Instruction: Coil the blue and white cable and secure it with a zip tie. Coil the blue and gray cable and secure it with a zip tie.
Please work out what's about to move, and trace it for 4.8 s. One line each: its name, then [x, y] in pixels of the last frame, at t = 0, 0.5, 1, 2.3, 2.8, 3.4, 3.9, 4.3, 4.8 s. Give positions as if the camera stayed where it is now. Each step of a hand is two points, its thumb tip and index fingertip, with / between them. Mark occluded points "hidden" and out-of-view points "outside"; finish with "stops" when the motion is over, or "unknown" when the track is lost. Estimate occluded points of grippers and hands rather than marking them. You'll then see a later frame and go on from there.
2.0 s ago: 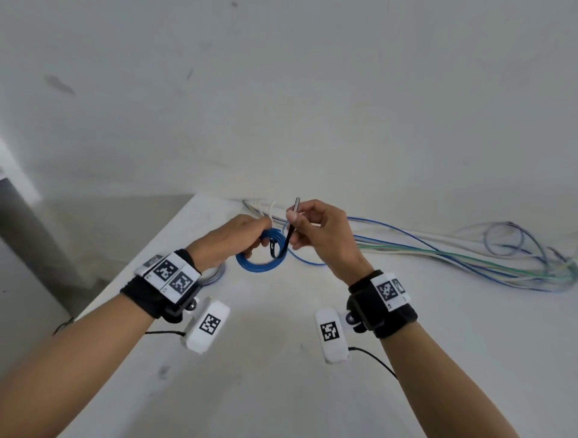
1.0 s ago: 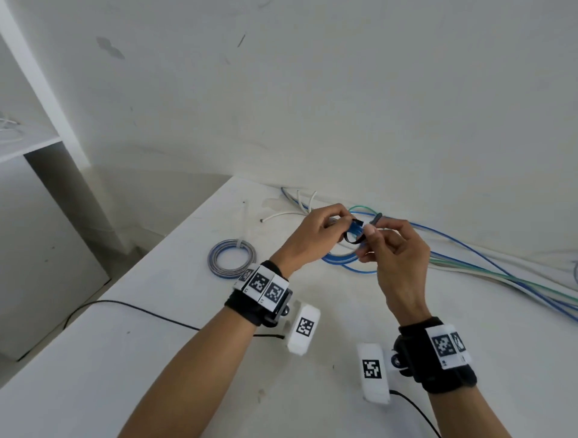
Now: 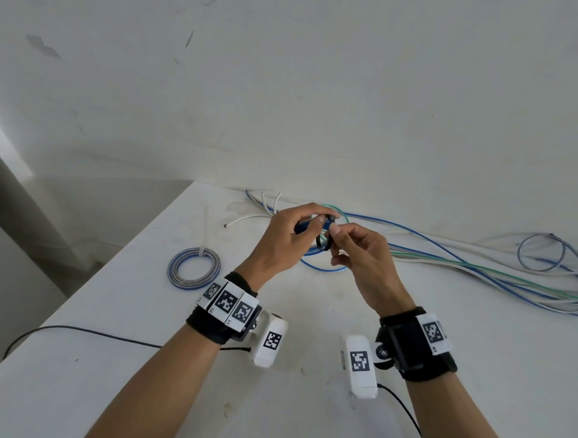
blue and white cable coil: [315, 236] [321, 241] [333, 261] [307, 265] [167, 280] [168, 262] [193, 268] [196, 268] [198, 268]
black zip tie: [326, 235] [334, 230] [351, 240] [347, 211] [175, 214] [172, 223] [200, 240] stops
left hand: [318, 217]/[334, 217] [326, 223]/[336, 227] [340, 243]/[349, 249] [321, 213]/[336, 229] [166, 253]/[181, 247] [138, 248]/[151, 260] [173, 272]/[168, 266] [260, 253]/[254, 243] [481, 335]/[473, 312]
right hand: [334, 227]/[328, 242] [344, 221]/[341, 226] [361, 217]/[353, 224] [340, 215]/[332, 224] [160, 212]/[181, 231] [167, 244]/[183, 254] [207, 267]/[213, 263] [260, 271]/[268, 261] [577, 358]/outside

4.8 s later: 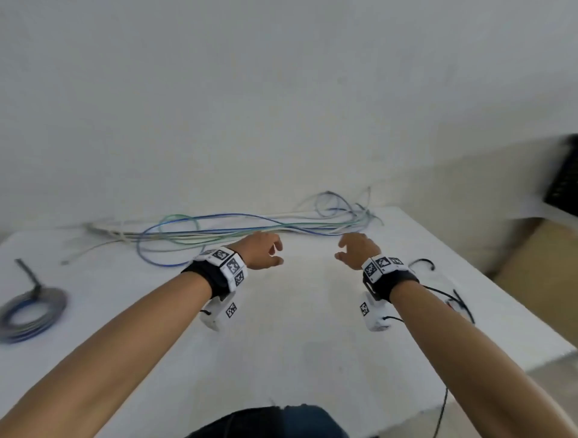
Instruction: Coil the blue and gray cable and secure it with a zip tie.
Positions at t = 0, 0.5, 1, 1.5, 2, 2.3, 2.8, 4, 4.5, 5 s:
blue and gray cable: [257, 218] [257, 218] [273, 226] [341, 136] [327, 150] [298, 124] [262, 130] [219, 156] [235, 166] [226, 169]
left hand: [282, 260]/[278, 250] [316, 248]/[319, 225] [326, 230]/[324, 229] [326, 133]/[327, 136] [266, 180]/[264, 177] [239, 136]/[248, 153] [205, 90]/[211, 104] [168, 173]/[167, 162] [201, 135]/[159, 81] [201, 145]/[206, 151]
right hand: [334, 253]/[340, 244] [345, 262]/[347, 250] [339, 235]/[343, 224] [356, 209]/[353, 214] [429, 125]/[411, 129] [374, 149]/[360, 162] [324, 159]/[319, 170] [253, 142]/[249, 128] [248, 140]/[246, 156] [239, 149]/[236, 155]

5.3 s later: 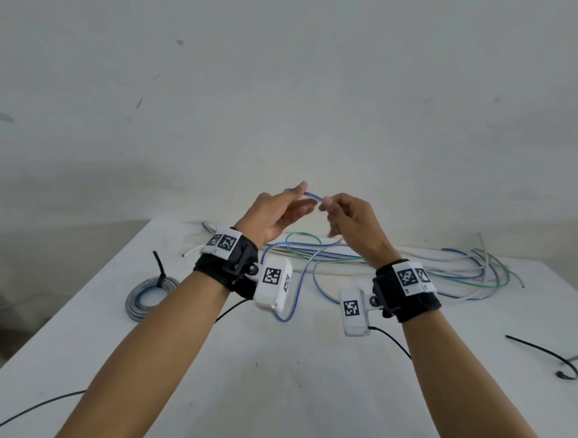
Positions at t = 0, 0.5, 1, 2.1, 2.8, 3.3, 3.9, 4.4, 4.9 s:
blue and gray cable: [310, 196] [297, 204] [291, 206] [289, 230] [291, 248] [286, 216] [282, 239] [281, 234] [285, 226]
left hand: [304, 180]/[307, 196] [278, 197]/[282, 201] [271, 202]/[274, 205] [284, 221]/[285, 222] [293, 242]/[293, 234] [278, 210]/[280, 204] [289, 210]/[285, 231] [281, 209]/[282, 227] [275, 208]/[285, 218]
right hand: [328, 198]/[321, 214] [318, 193]/[313, 200] [315, 208]/[318, 213] [306, 217]/[311, 217] [297, 235]/[301, 234] [302, 216]/[307, 218] [292, 225]/[293, 226] [302, 219]/[301, 221] [297, 222]/[294, 211]

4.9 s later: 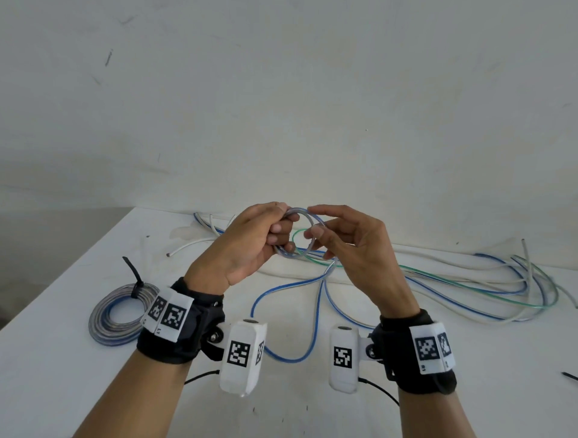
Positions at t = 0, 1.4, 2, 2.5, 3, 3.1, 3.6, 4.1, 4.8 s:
blue and gray cable: [298, 231] [293, 239] [290, 216] [286, 247] [280, 212] [283, 212] [287, 245] [290, 220] [291, 223]
left hand: [285, 205]/[298, 220] [291, 206]/[293, 231] [272, 192]/[280, 208] [291, 210]/[289, 244] [264, 178]/[265, 204] [266, 180]/[269, 204] [293, 206]/[294, 238] [274, 192]/[285, 213] [278, 191]/[283, 212]
right hand: [315, 227]/[310, 211] [313, 226]/[307, 219] [314, 213]/[313, 212] [298, 230]/[292, 226] [302, 216]/[304, 210] [302, 217]/[304, 209] [304, 229]/[299, 221] [313, 213]/[309, 202] [317, 211]/[314, 207]

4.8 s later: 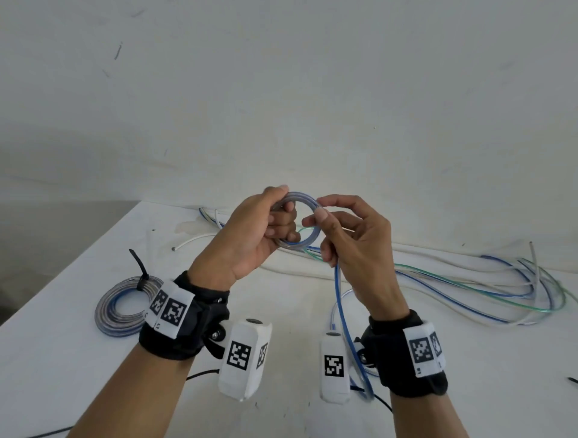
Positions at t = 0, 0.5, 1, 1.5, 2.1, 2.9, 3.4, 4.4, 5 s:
blue and gray cable: [297, 219] [292, 224] [293, 246] [287, 228] [291, 212] [318, 196] [355, 190] [303, 225] [303, 216]
left hand: [285, 187]/[290, 208] [276, 203]/[291, 214] [307, 208]/[299, 235] [292, 183]/[284, 218] [280, 168]/[277, 200] [304, 204]/[307, 200] [319, 262]/[322, 260] [293, 213]/[299, 211] [288, 203]/[296, 203]
right hand: [324, 208]/[321, 204] [320, 217]/[315, 210] [311, 226]/[305, 216] [313, 215]/[308, 211] [318, 212]/[322, 215] [348, 198]/[349, 201] [378, 194]/[384, 196] [327, 214]/[323, 206] [326, 211]/[328, 205]

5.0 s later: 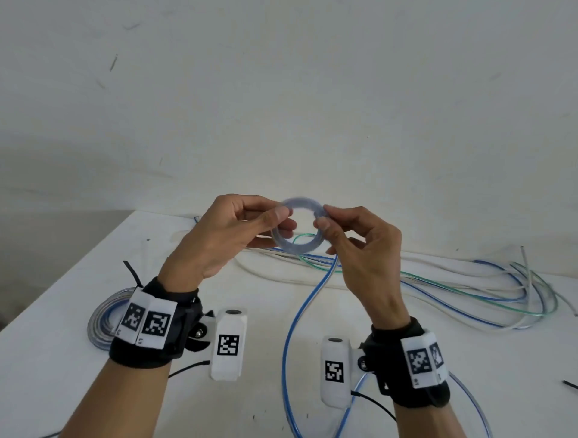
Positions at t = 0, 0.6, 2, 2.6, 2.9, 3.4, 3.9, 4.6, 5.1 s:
blue and gray cable: [299, 226] [295, 227] [298, 250] [286, 218] [297, 238] [293, 244] [285, 218] [299, 243] [297, 231]
left hand: [284, 213]/[292, 213] [284, 210]/[287, 207] [301, 206]/[291, 236] [262, 180]/[261, 201] [279, 203]/[297, 225] [293, 205]/[284, 240] [269, 182]/[270, 211] [295, 231]/[297, 230] [289, 217]/[291, 212]
right hand: [322, 221]/[324, 215] [324, 217]/[324, 215] [311, 233]/[302, 225] [311, 217]/[313, 211] [316, 226]/[315, 216] [319, 225]/[317, 217] [315, 216]/[310, 208] [324, 229]/[316, 214] [327, 220]/[328, 224]

